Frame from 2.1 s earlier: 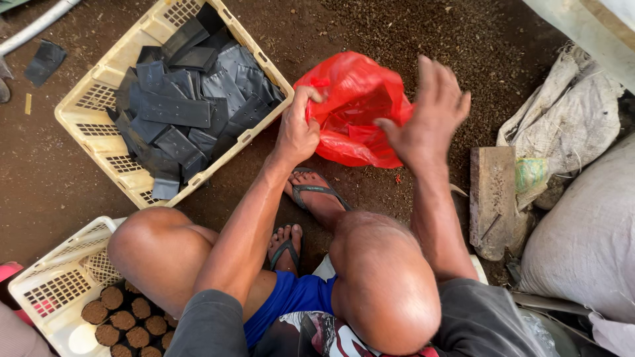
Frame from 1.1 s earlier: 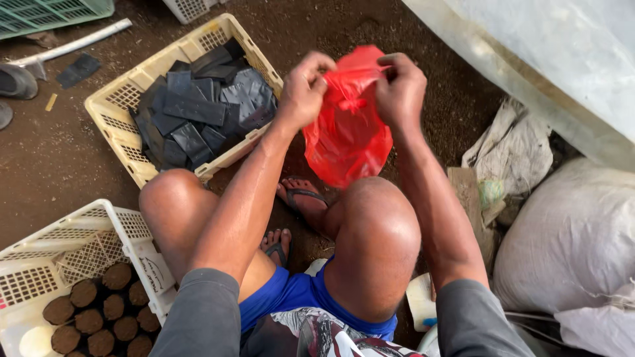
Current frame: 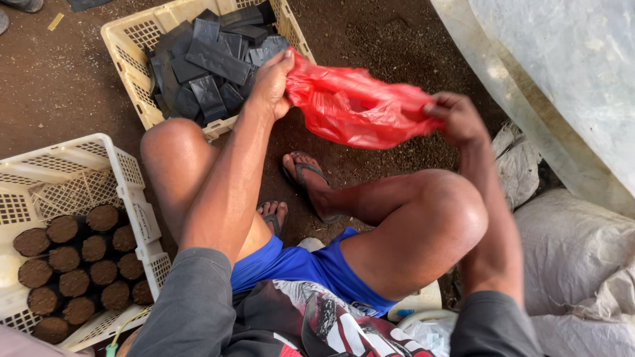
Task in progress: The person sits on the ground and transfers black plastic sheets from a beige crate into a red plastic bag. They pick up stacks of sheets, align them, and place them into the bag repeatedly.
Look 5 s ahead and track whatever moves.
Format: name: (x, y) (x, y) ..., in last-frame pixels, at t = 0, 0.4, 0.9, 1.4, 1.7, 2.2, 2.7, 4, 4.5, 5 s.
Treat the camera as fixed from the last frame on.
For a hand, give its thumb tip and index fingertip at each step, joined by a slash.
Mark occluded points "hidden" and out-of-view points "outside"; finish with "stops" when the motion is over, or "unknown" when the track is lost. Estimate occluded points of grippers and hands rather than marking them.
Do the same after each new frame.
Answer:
red plastic bag: (359, 107) (376, 80) (311, 129) (315, 140) (308, 146) (307, 140) (306, 151) (295, 150) (300, 151) (295, 160)
left hand: (289, 52)/(300, 51) (302, 71)/(310, 81) (225, 82)/(235, 84) (257, 128)/(252, 121) (262, 143)/(263, 142) (269, 155)/(261, 124) (256, 152)/(257, 130) (286, 134)/(292, 115) (288, 159)/(284, 131) (102, 212)/(109, 211)

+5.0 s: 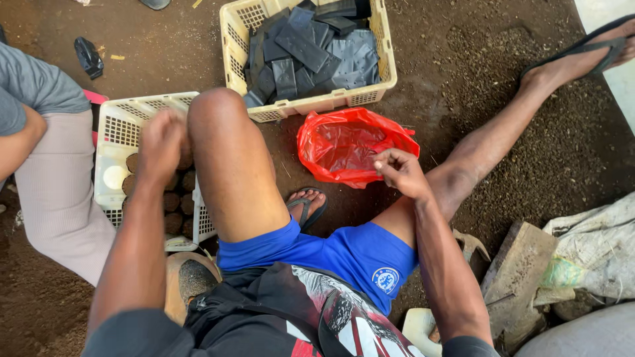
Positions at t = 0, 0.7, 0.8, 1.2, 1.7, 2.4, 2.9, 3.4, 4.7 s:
stack of black plastic sheets: hidden hidden hidden hidden hidden (324, 27) (357, 58) (337, 25) (351, 70)
left hand: (179, 126)/(184, 127) (163, 174)/(151, 177) (172, 172)/(161, 181) (248, 143)/(255, 135) (280, 65)/(268, 64) (296, 52)/(299, 55) (304, 41)/(307, 7) (321, 14)/(317, 17) (286, 72)/(282, 51)
right hand: (377, 164)/(375, 162) (389, 167)/(387, 166) (391, 164)/(389, 163) (392, 157)/(390, 157) (307, 50)/(314, 36) (320, 36)/(321, 31) (357, 58)/(357, 47) (332, 24)/(334, 9) (355, 71)/(352, 58)

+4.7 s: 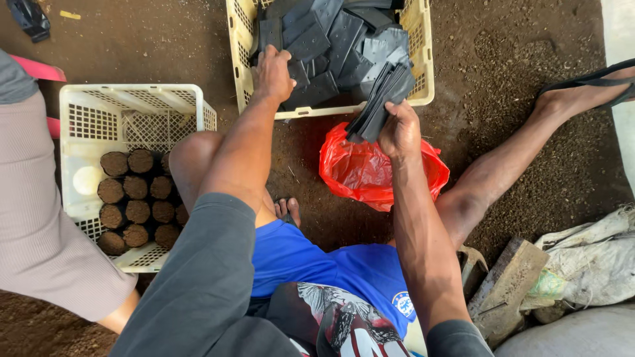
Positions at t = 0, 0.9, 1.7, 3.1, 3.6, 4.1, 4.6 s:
stack of black plastic sheets: (382, 102) (380, 126) (390, 106) (395, 134) (371, 123) (396, 133) (399, 165)
left hand: (292, 83)/(288, 56) (282, 56)/(250, 48) (361, 97)/(358, 96) (294, 83)/(290, 65) (376, 91)/(376, 95) (397, 108)/(396, 99) (381, 130)/(383, 105)
right hand: (388, 105)/(384, 88) (390, 125)/(381, 107) (403, 112)/(395, 94) (412, 134)/(402, 119) (382, 115)/(384, 92) (391, 164)/(403, 140) (450, 182)/(429, 166)

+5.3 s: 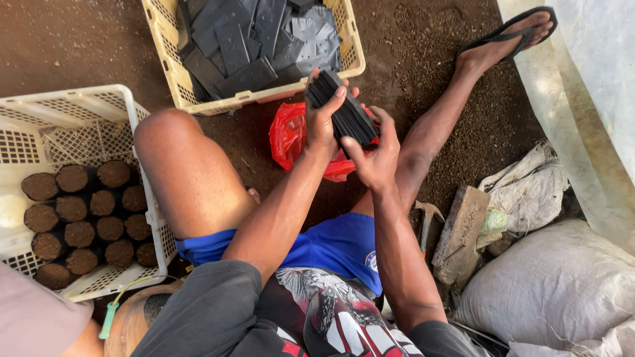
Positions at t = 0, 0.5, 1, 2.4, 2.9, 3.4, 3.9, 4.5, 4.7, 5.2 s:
red plastic bag: (313, 144) (313, 144) (313, 144) (313, 144) (331, 130) (327, 124) (321, 123) (310, 143) stops
stack of black plastic sheets: (342, 109) (347, 126) (348, 211) (339, 232) (332, 139) (294, 120) (286, 120) (291, 129) (286, 136) (280, 135)
left hand: (341, 94)/(327, 76) (347, 100)/(337, 96) (370, 198)/(359, 167) (340, 232)/(359, 176) (289, 132)/(291, 119) (285, 136)/(271, 107) (281, 138)/(270, 109) (282, 135)/(267, 109) (216, 92)/(217, 71) (170, 59)/(167, 46)
right hand: (352, 137)/(371, 113) (361, 144)/(378, 122) (418, 170)/(384, 148) (354, 248)/(341, 212) (333, 150)/(338, 143) (293, 139)/(308, 135) (288, 134)/(299, 129) (283, 144)/(301, 143) (284, 135)/(302, 138) (180, 54)/(196, 67)

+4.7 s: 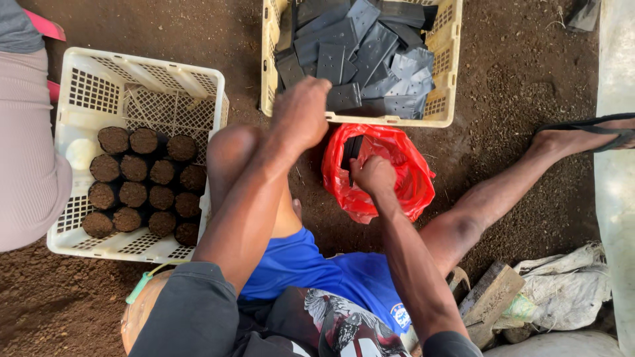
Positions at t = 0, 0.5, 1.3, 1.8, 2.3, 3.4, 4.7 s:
stack of black plastic sheets: hidden hidden (303, 72) (287, 65) (291, 66) (307, 75) (366, 96)
left hand: (319, 104)/(326, 84) (290, 61)/(291, 48) (300, 55)/(320, 51) (258, 38)/(296, 44) (256, 37)/(299, 34) (280, 40)/(325, 57) (359, 78)/(362, 67)
right hand: (351, 155)/(366, 162) (281, 47)/(289, 62) (345, 97)/(337, 103) (329, 74)/(335, 72) (352, 44)/(367, 36) (391, 84)/(389, 76) (389, 94)/(384, 77)

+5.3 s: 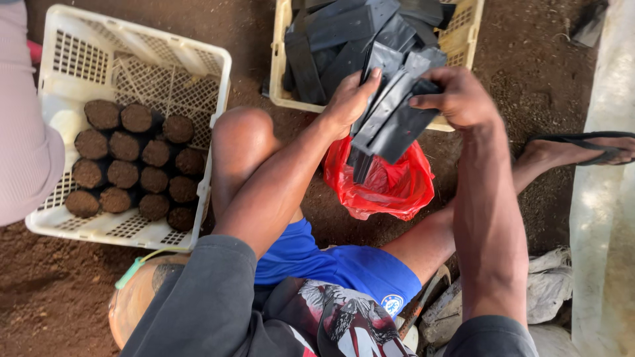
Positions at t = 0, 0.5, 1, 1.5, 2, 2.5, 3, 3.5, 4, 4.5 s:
stack of black plastic sheets: (392, 104) (379, 96) (356, 94) (386, 116) (377, 126) (371, 125) (307, 60) (336, 77) (351, 95) (323, 86)
left hand: (374, 74)/(382, 86) (351, 67)/(380, 75) (363, 85)/(370, 77) (388, 89)/(396, 92) (389, 111)/(380, 70) (355, 76)/(362, 79) (291, 15)/(269, 8) (320, 34)/(324, 21) (317, 50)/(354, 37) (309, 41)/(290, 35)
right hand: (411, 106)/(414, 93) (389, 132)/(378, 123) (431, 131)/(454, 88) (413, 103)/(442, 89) (384, 136)/(373, 139) (421, 140)/(398, 129) (386, 86)/(391, 90) (391, 55)/(413, 46) (409, 62)/(417, 34) (342, 40)/(372, 34)

